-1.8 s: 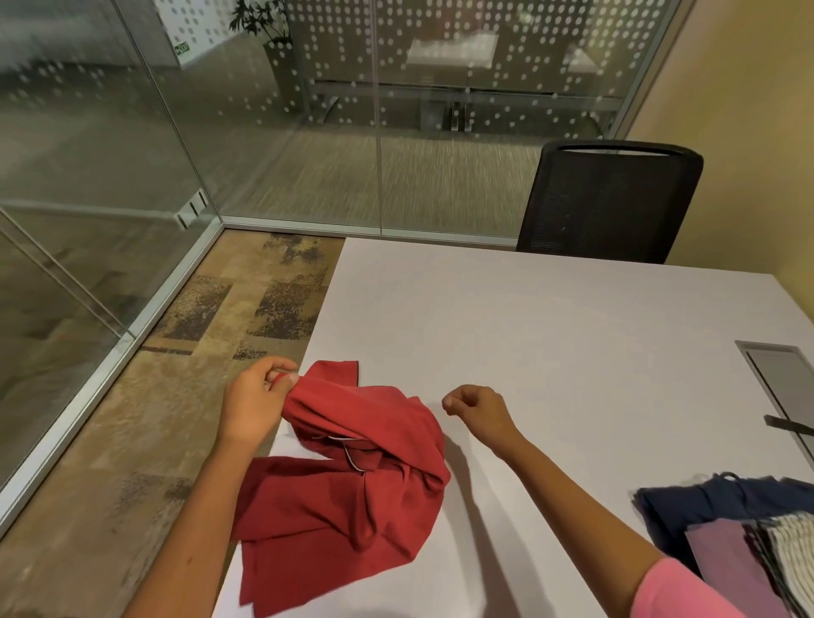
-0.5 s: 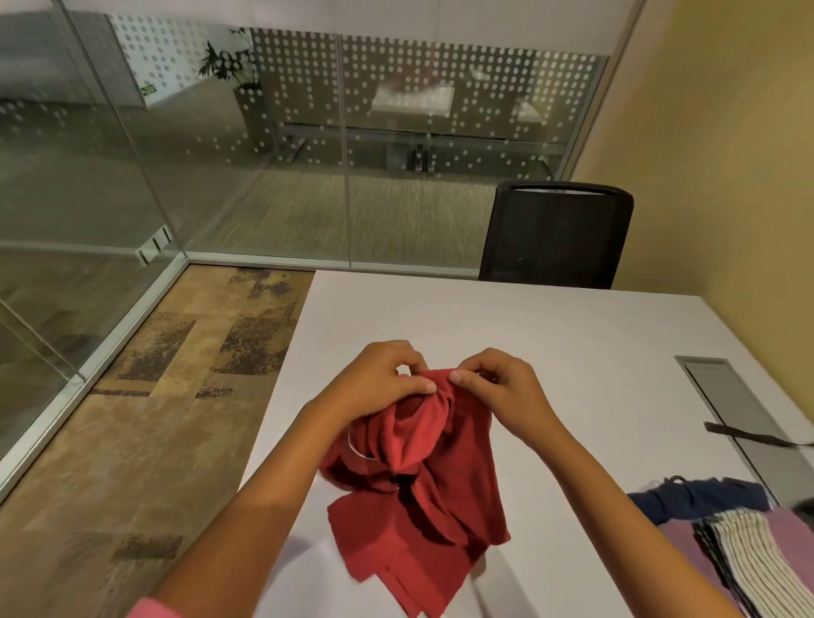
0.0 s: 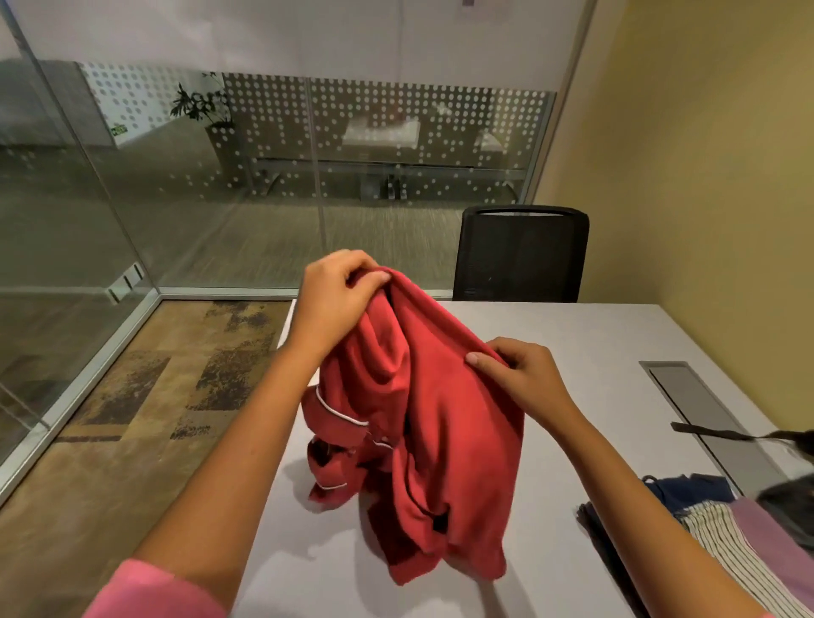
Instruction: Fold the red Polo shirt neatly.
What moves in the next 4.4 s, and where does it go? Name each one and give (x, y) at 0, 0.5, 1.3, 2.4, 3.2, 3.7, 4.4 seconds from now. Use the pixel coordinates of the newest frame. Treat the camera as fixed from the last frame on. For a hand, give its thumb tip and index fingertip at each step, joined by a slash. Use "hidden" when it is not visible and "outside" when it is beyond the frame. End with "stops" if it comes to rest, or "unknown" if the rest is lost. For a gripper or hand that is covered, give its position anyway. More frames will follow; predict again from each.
red polo shirt: (417, 420) (386, 379) (392, 418) (438, 445) (440, 446) (439, 449) (435, 371)
left hand: (376, 269)/(372, 273) (298, 205)/(293, 209) (304, 281)/(290, 262) (455, 337)/(469, 357) (458, 346)/(461, 344) (457, 347)/(460, 335) (232, 293)/(237, 280)
right hand: (474, 355)/(474, 359) (564, 392)/(564, 402) (553, 333)/(561, 321) (458, 362)/(463, 349) (471, 359)/(471, 345) (474, 349)/(472, 344) (687, 272)/(688, 269)

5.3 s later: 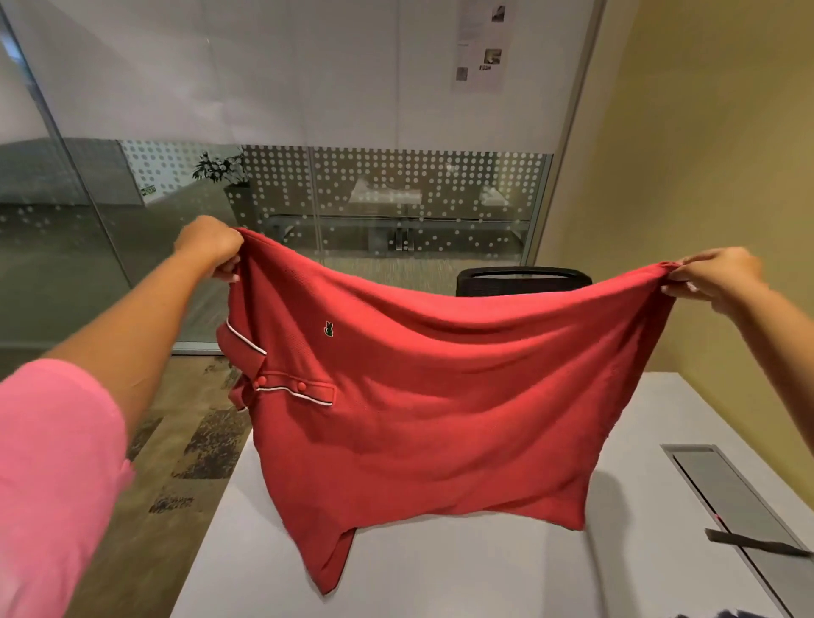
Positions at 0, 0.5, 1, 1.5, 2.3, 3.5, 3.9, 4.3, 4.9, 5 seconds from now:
red polo shirt: (432, 401) (444, 257) (426, 380) (423, 457) (427, 476) (423, 447) (424, 455) (428, 470) stops
left hand: (228, 244)/(235, 254) (230, 155)/(245, 138) (230, 403)/(231, 406) (218, 586)/(225, 573) (296, 520)/(280, 494) (265, 506)/(236, 536) (239, 540)/(234, 544) (258, 548)/(246, 531) (360, 559)/(339, 583) (354, 535)/(332, 562)
right hand: (675, 280)/(676, 274) (672, 177)/(667, 163) (644, 409)/(644, 404) (638, 554)/(640, 559) (643, 572)/(637, 570) (591, 509)/(606, 521) (615, 522)/(625, 521) (632, 542)/(653, 531) (548, 538)/(555, 537) (551, 539)/(559, 538)

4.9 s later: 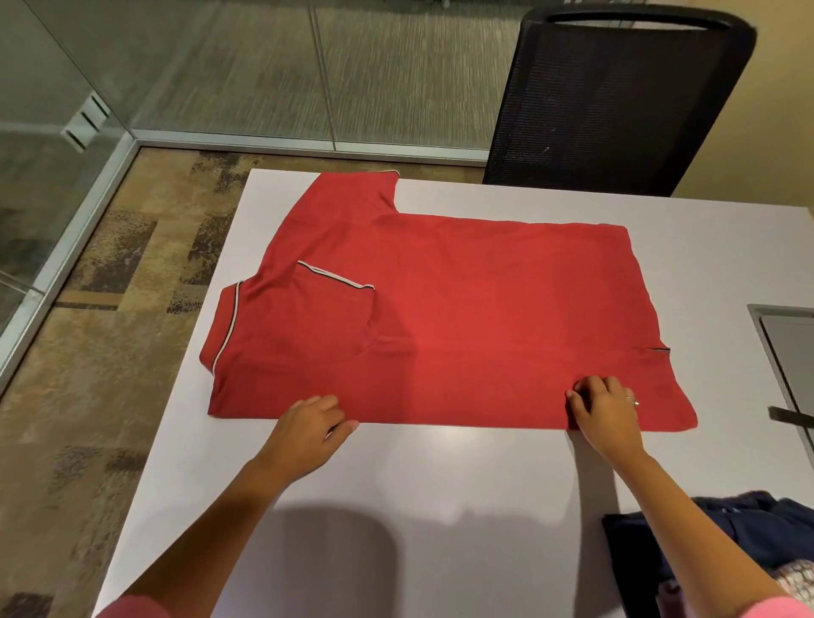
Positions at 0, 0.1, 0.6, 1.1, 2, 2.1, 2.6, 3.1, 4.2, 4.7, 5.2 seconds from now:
red polo shirt: (445, 321) (447, 321) (441, 316) (433, 316) (425, 318) (429, 319) (439, 322) (438, 340) (437, 354) (438, 345) (432, 377)
left hand: (353, 415)/(329, 434) (345, 392)/(320, 416) (293, 294)/(285, 286) (300, 288)/(299, 283) (344, 354)/(329, 334) (346, 354)/(327, 334) (339, 356)/(312, 333) (331, 380)/(302, 353) (313, 222)/(299, 221) (288, 215)/(291, 214) (259, 325)/(269, 329)
right hand: (574, 399)/(582, 399) (577, 400)/(587, 400) (447, 336)/(446, 331) (355, 309)/(361, 301) (430, 364)/(458, 337) (458, 372)/(485, 344) (569, 367)/(607, 355) (572, 394)/(612, 377) (599, 260)/(584, 241) (633, 260)/(625, 256) (656, 380)/(641, 367)

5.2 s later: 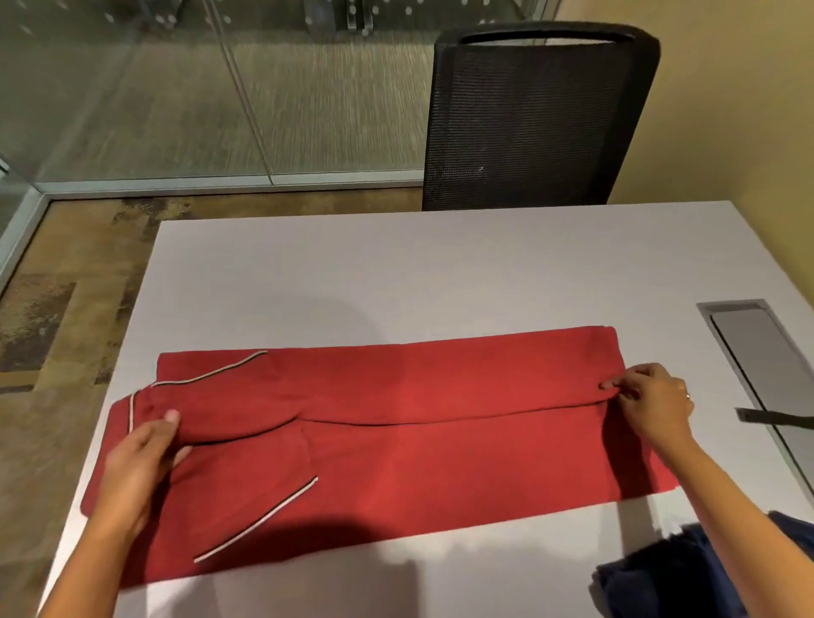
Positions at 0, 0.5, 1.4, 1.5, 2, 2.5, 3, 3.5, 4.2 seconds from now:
red polo shirt: (388, 440) (387, 442) (378, 443) (377, 444) (371, 446) (384, 441) (385, 441) (387, 445) (331, 456)
left hand: (171, 414)/(184, 417) (163, 447)/(164, 433) (175, 423)/(164, 444) (166, 429)/(158, 452) (193, 445)/(171, 416) (232, 456)/(207, 428) (316, 449)/(288, 431) (329, 454)/(290, 433) (329, 459)/(292, 434)
right hand: (625, 400)/(608, 387) (632, 406)/(618, 389) (276, 391)/(287, 398) (281, 394)/(290, 399) (254, 448)/(267, 423) (255, 486)/(276, 446) (557, 400)/(585, 394) (595, 403)/(621, 420) (384, 411)/(385, 384)

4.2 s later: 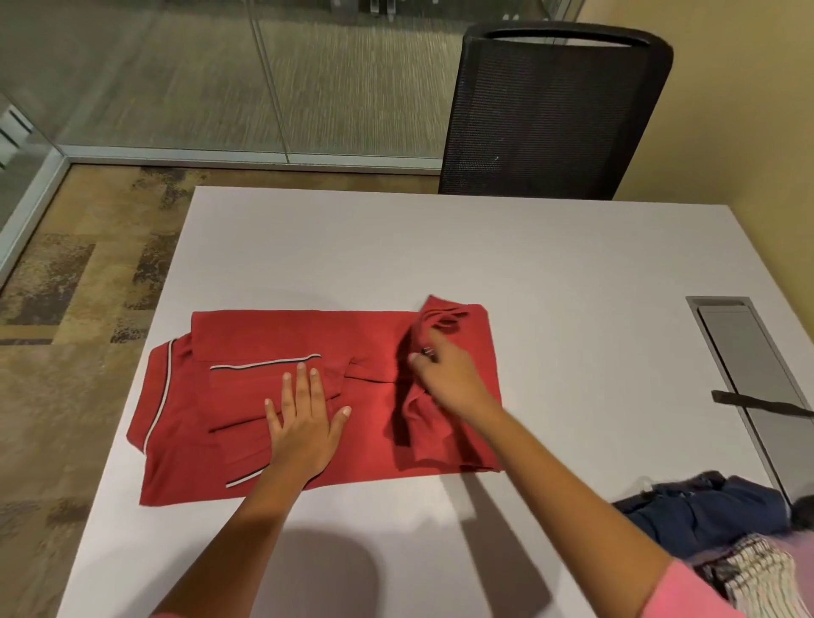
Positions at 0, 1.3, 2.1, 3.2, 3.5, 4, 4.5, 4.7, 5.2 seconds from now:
red polo shirt: (350, 401) (375, 403) (274, 407) (269, 402) (266, 402) (277, 404) (314, 459) (323, 485) (323, 506)
left hand: (346, 405)/(313, 384) (287, 459)/(278, 427) (189, 379)/(229, 385) (211, 413)/(190, 372) (245, 404)/(230, 365) (271, 428)/(258, 379) (286, 454)/(279, 414) (305, 514)/(300, 472) (293, 551)/(261, 484)
right hand: (401, 362)/(402, 340) (505, 384)/(504, 375) (202, 415)/(232, 355) (294, 431)/(321, 379) (287, 379)/(311, 349) (290, 393)/(315, 369) (308, 486)/(365, 497) (316, 529)/(360, 542) (376, 539)/(414, 536)

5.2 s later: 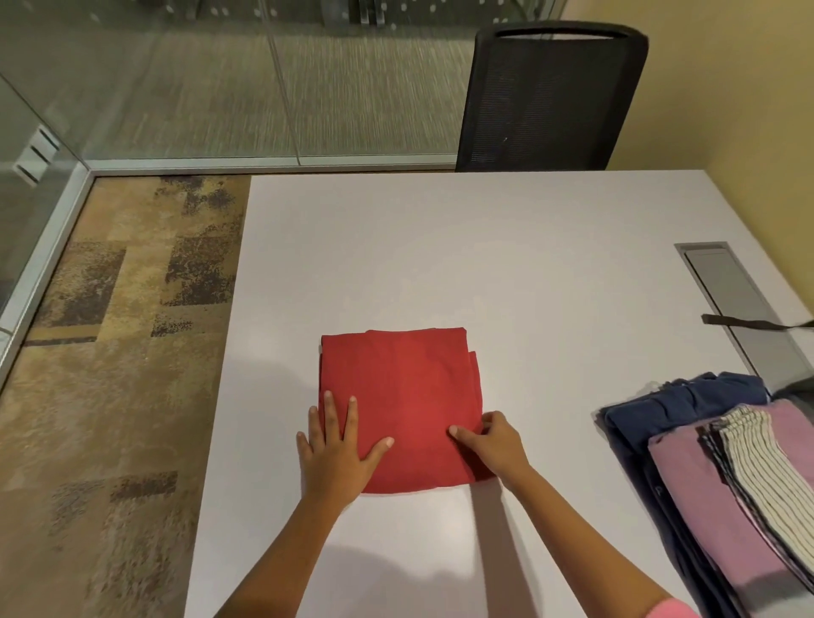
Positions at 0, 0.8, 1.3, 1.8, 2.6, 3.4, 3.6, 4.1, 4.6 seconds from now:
red polo shirt: (402, 408) (370, 414) (456, 387) (403, 407) (403, 421) (448, 461) (450, 461) (450, 457) (444, 455)
left hand: (386, 437)/(348, 398) (418, 388)/(409, 399) (464, 349)/(472, 346) (327, 397)/(323, 389) (327, 448)/(320, 457) (364, 450)/(369, 460) (382, 407)/(380, 412) (384, 377)/(394, 373) (391, 383)/(369, 363)
right hand: (448, 427)/(475, 427) (420, 450)/(411, 430) (489, 370)/(454, 383) (472, 405)/(494, 403) (469, 448)/(478, 441) (516, 512)/(510, 500) (525, 459)/(526, 460) (537, 406)/(531, 397) (515, 420)/(522, 421)

